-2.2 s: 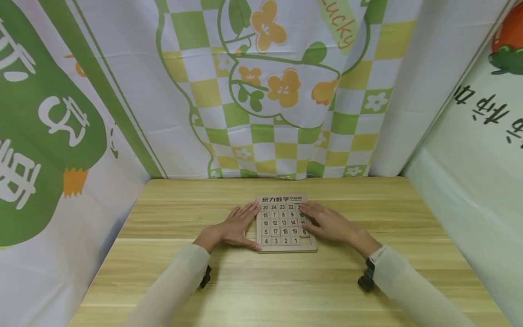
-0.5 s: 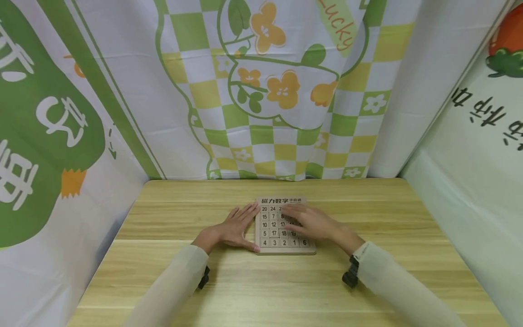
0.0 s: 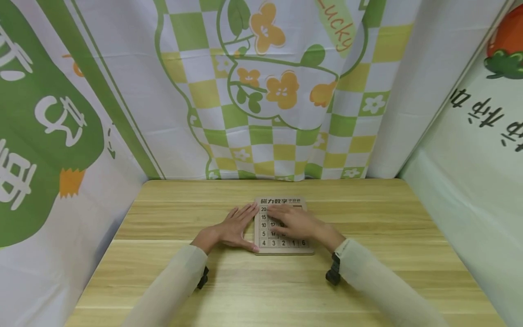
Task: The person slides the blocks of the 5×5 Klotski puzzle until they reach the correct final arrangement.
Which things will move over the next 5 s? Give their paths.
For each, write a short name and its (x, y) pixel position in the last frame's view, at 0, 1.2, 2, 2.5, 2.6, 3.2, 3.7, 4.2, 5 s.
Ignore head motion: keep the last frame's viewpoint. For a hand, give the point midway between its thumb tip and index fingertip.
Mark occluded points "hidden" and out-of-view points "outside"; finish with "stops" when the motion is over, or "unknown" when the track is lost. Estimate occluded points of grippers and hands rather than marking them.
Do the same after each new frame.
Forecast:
right hand: (272, 219) (269, 220) (278, 219) (279, 219) (279, 219) (274, 235) (272, 256) (272, 257) (272, 249)

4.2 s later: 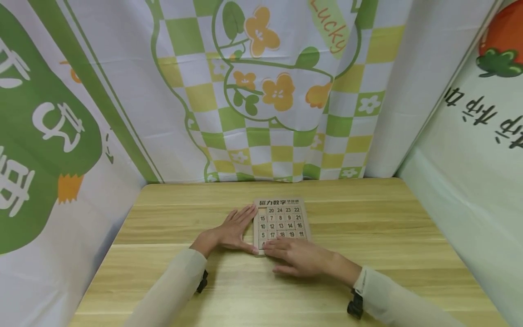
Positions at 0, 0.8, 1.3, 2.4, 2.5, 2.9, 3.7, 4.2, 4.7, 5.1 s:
right hand: (271, 258) (271, 250) (283, 251) (312, 253) (314, 253) (313, 254) (302, 254) (304, 243) (305, 226) (303, 219)

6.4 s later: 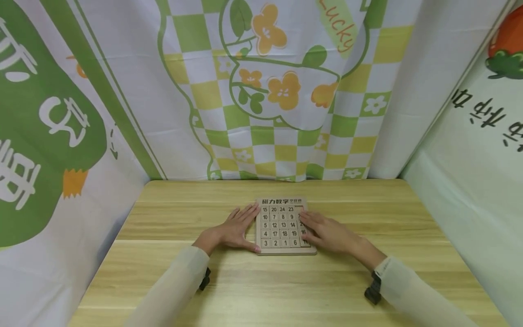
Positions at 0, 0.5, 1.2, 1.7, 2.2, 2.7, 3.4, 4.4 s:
right hand: (304, 224) (304, 225) (294, 223) (280, 223) (270, 221) (270, 220) (279, 219) (276, 232)

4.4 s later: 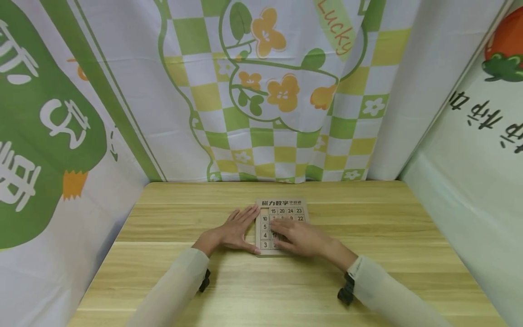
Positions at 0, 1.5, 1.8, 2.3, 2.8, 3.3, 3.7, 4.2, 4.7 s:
right hand: (275, 233) (273, 258) (272, 251) (272, 249) (275, 249) (295, 245) (309, 247) (314, 252) (311, 255)

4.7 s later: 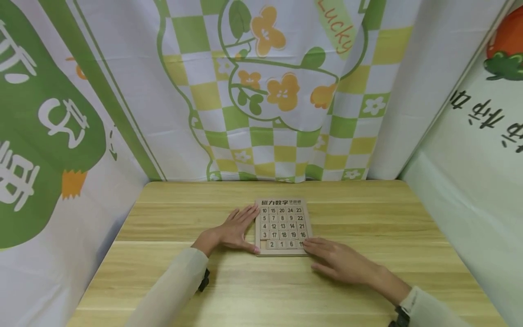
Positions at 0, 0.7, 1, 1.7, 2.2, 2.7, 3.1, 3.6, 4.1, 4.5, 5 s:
right hand: (310, 255) (304, 255) (305, 251) (308, 226) (304, 217) (303, 219) (304, 224) (303, 223) (291, 222) (279, 222) (268, 222)

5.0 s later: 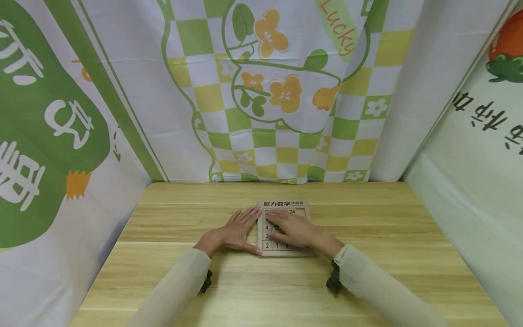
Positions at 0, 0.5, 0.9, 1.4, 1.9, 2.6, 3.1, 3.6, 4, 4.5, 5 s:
right hand: (270, 223) (269, 223) (279, 221) (279, 221) (280, 233) (276, 256) (274, 261) (273, 252) (273, 250) (285, 251) (303, 254)

